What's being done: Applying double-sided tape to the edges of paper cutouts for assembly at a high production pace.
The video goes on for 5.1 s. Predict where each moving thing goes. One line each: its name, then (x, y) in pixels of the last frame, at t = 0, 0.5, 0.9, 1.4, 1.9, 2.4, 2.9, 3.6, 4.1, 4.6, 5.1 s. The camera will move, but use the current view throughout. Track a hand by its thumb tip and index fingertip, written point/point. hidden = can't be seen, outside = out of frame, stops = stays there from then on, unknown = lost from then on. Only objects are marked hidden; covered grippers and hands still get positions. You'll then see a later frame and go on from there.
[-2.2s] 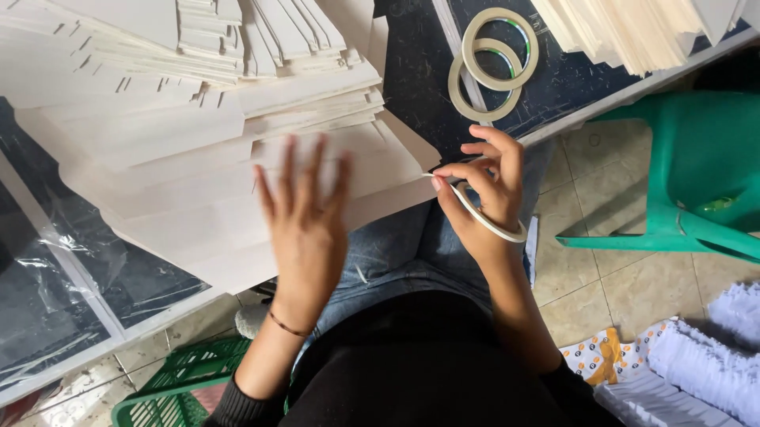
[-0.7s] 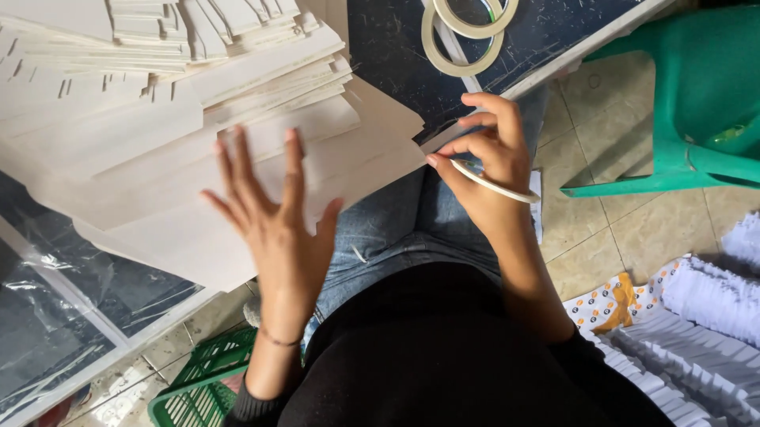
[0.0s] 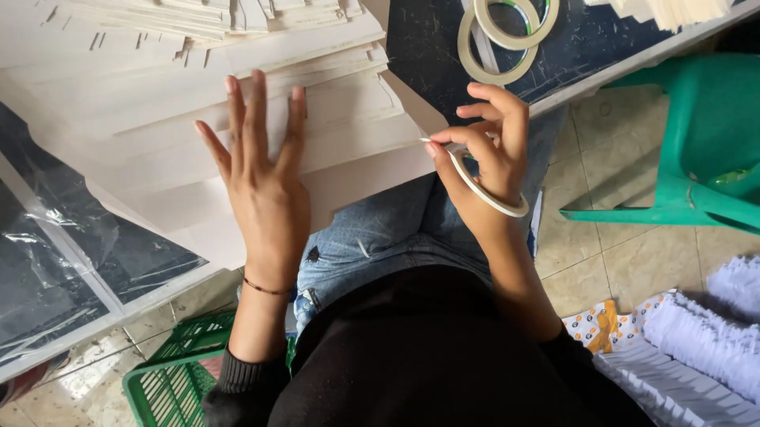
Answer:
thin roll of double-sided tape: (488, 183) (485, 214) (416, 229) (491, 200) (522, 193) (489, 180) (483, 204) (412, 225) (517, 192) (533, 194) (490, 177)
white paper cutout: hidden hidden (320, 182) (322, 174) (334, 177) (308, 145) (310, 152) hidden hidden hidden hidden
white paper cutout: hidden hidden hidden hidden hidden hidden hidden (321, 182) (328, 172) (342, 165) (306, 145)
left hand: (253, 170)/(300, 89) (391, 155)/(414, 125) (316, 200)/(293, 132) (329, 201)/(294, 133) (412, 198)/(410, 134) (251, 180)/(296, 90) (403, 156)/(419, 120) (320, 198)/(287, 136) (333, 199)/(307, 131) (300, 201)/(342, 135) (270, 169)/(325, 94)
right hand: (432, 138)/(435, 139) (443, 160)/(437, 158) (346, 208)/(349, 207) (421, 171)/(439, 163) (460, 151)/(472, 158) (437, 138)/(433, 140) (435, 152)/(431, 160) (341, 203)/(349, 204) (451, 154)/(467, 160) (470, 147)/(487, 153) (435, 135)/(437, 137)

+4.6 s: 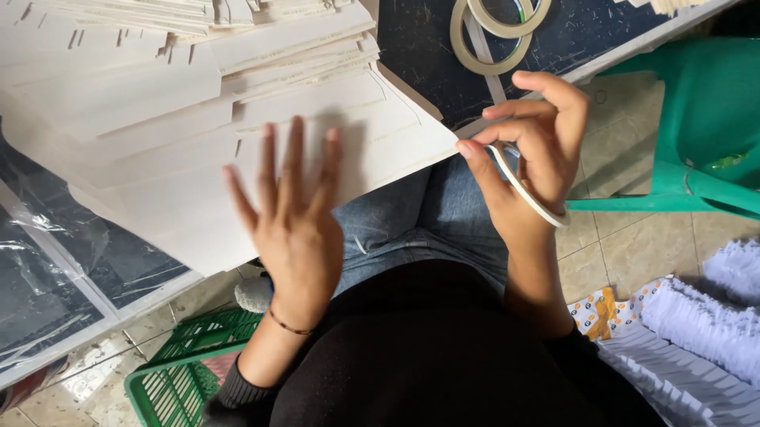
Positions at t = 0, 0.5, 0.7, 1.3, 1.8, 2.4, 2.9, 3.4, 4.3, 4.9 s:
thin roll of double-sided tape: (527, 185) (484, 169) (479, 179) (417, 222) (452, 213) (516, 185) (483, 172) (481, 211) (418, 219) (403, 219)
white paper cutout: (332, 160) (296, 140) (295, 145) hidden hidden hidden hidden hidden hidden hidden
white paper cutout: hidden hidden hidden (311, 178) (308, 173) (322, 173) (297, 143) (291, 148) hidden hidden
left hand: (291, 198)/(333, 130) (260, 166)/(313, 87) (342, 165)/(399, 116) (310, 191)/(287, 128) (320, 194)/(266, 131) (403, 185)/(393, 126) (233, 169)/(271, 80) (394, 148)/(414, 118) (320, 198)/(296, 138) (304, 202)/(280, 135)
right hand: (462, 139)/(480, 145) (427, 127)/(429, 130) (428, 136)/(425, 140) (348, 201)/(347, 201) (379, 188)/(388, 179) (450, 147)/(467, 153) (423, 133)/(426, 136) (434, 161)/(429, 162) (356, 182)/(352, 177) (326, 202)/(339, 202)

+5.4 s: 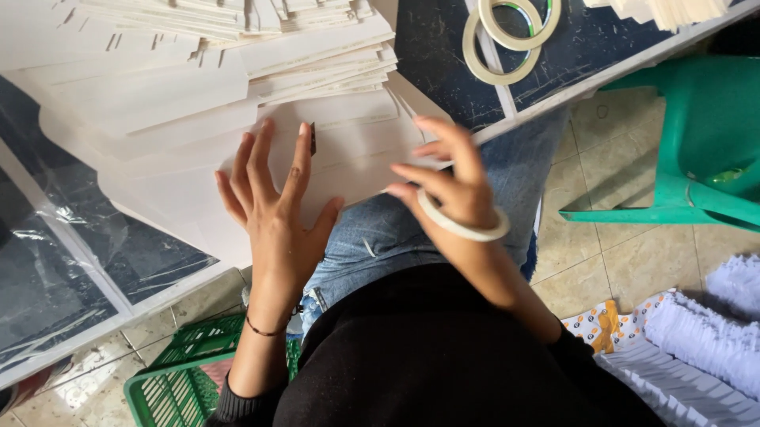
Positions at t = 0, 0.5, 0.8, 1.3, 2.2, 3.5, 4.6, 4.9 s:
thin roll of double-sided tape: (463, 215) (516, 184) (542, 187) (497, 180) (417, 231) (508, 180) (421, 223) (423, 230)
white paper cutout: (327, 176) (336, 170) (348, 165) (314, 143) hidden hidden hidden hidden
white paper cutout: hidden hidden hidden hidden (329, 178) (319, 154) hidden hidden
left hand: (338, 202)/(309, 133) (387, 180)/(379, 116) (313, 211)/(351, 143) (351, 181)/(389, 132) (338, 198)/(305, 135) (260, 175)/(305, 95) (331, 193)/(306, 129) (342, 196)/(308, 131)
right hand: (390, 184)/(395, 167) (455, 153)/(475, 159) (480, 143)/(497, 147) (447, 140)/(444, 143) (345, 200)/(355, 201) (438, 143)/(456, 149) (350, 206)/(356, 206) (355, 198)/(356, 195)

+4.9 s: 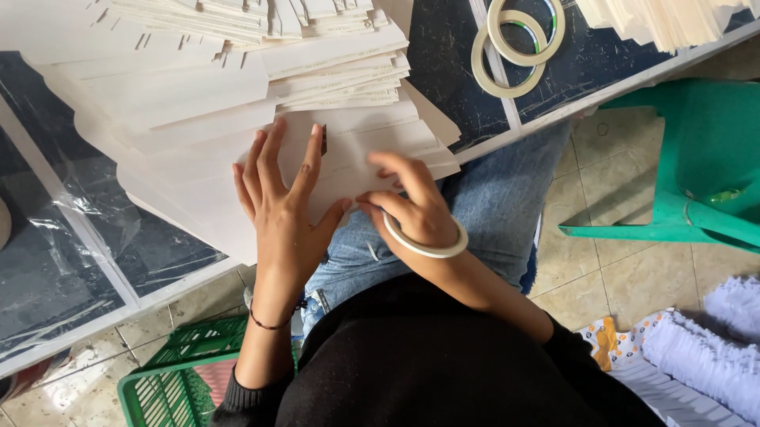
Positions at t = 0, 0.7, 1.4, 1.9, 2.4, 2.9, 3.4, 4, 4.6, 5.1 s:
thin roll of double-sided tape: (426, 232) (533, 199) (503, 182) (499, 219) (420, 225) (526, 188) (549, 195) (521, 183) (523, 217) (426, 229)
white paper cutout: (338, 180) (347, 176) (324, 148) (327, 157) hidden hidden hidden hidden hidden hidden
white paper cutout: hidden hidden hidden hidden (339, 179) (347, 176) (359, 166) (340, 152) (334, 165) hidden
left hand: (349, 197)/(321, 132) (420, 202)/(431, 143) (305, 177)/(350, 116) (390, 173)/(426, 138) (335, 199)/(319, 137) (349, 199)/(334, 133) (382, 188)/(416, 139) (330, 155)/(367, 108) (424, 168)/(452, 140) (341, 198)/(319, 136)
right hand: (362, 199)/(364, 196) (474, 156)/(484, 164) (450, 142)/(453, 131) (449, 176)/(446, 171) (356, 204)/(361, 203) (465, 159)/(478, 164) (488, 149)/(499, 156) (470, 133)/(474, 131) (471, 168)/(477, 165) (357, 204)/(367, 202)

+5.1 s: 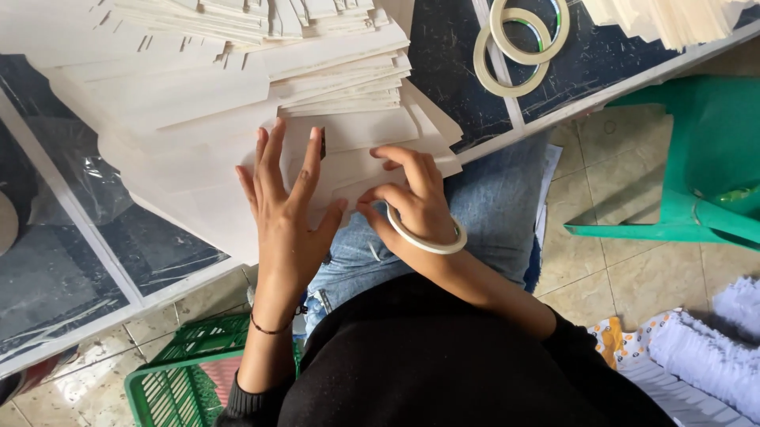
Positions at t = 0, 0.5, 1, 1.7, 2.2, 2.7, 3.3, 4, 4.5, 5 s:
thin roll of double-sided tape: (427, 229) (531, 194) (550, 196) (505, 198) (459, 223) (461, 221) (545, 202) (505, 191) (475, 223) (438, 231)
white paper cutout: (340, 181) (353, 177) (362, 167) (336, 147) hidden hidden hidden hidden hidden hidden
white paper cutout: hidden hidden hidden hidden (342, 182) (339, 178) (355, 170) (330, 151) hidden hidden
left hand: (342, 197)/(320, 135) (361, 195)/(353, 138) (329, 202)/(383, 147) (376, 177)/(424, 141) (338, 189)/(345, 127) (349, 201)/(333, 136) (365, 200)/(409, 147) (374, 179)/(418, 141) (357, 177)/(373, 121) (349, 202)/(333, 138)
right hand: (358, 203)/(368, 201) (472, 159)/(488, 163) (488, 150)/(507, 158) (457, 158)/(455, 158) (395, 201)/(397, 196) (397, 190)/(403, 184) (485, 155)/(498, 164) (453, 151)/(455, 149) (413, 195)/(419, 192) (377, 197)/(379, 199)

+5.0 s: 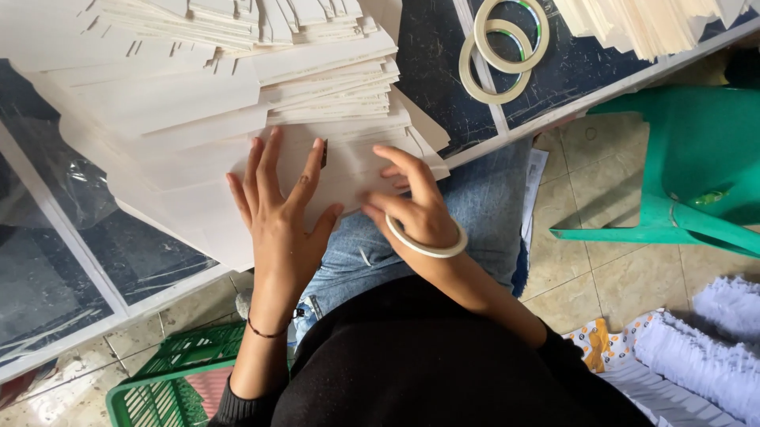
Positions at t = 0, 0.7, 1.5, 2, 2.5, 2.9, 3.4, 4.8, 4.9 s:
thin roll of double-sided tape: (426, 234) (474, 221) (454, 213) (519, 194) (533, 196) (495, 189) (505, 184) (485, 171) (486, 177)
white paper cutout: (332, 185) (331, 182) (327, 181) (342, 177) (353, 173) (319, 164) (317, 139) (325, 153) (325, 154)
left hand: (338, 207)/(322, 144) (326, 195)/(317, 137) (337, 206)/(313, 143) (356, 196)/(345, 135) (308, 227)/(347, 150) (284, 189)/(308, 116) (329, 165)/(311, 109) (383, 182)/(417, 144) (397, 178)/(429, 144)
right hand: (366, 202)/(368, 203) (403, 211)/(406, 208) (390, 194)/(400, 195) (458, 162)/(472, 169) (473, 154)/(490, 164) (441, 162)/(455, 159) (444, 167)/(458, 162) (430, 142)/(444, 144) (433, 144)/(443, 145)

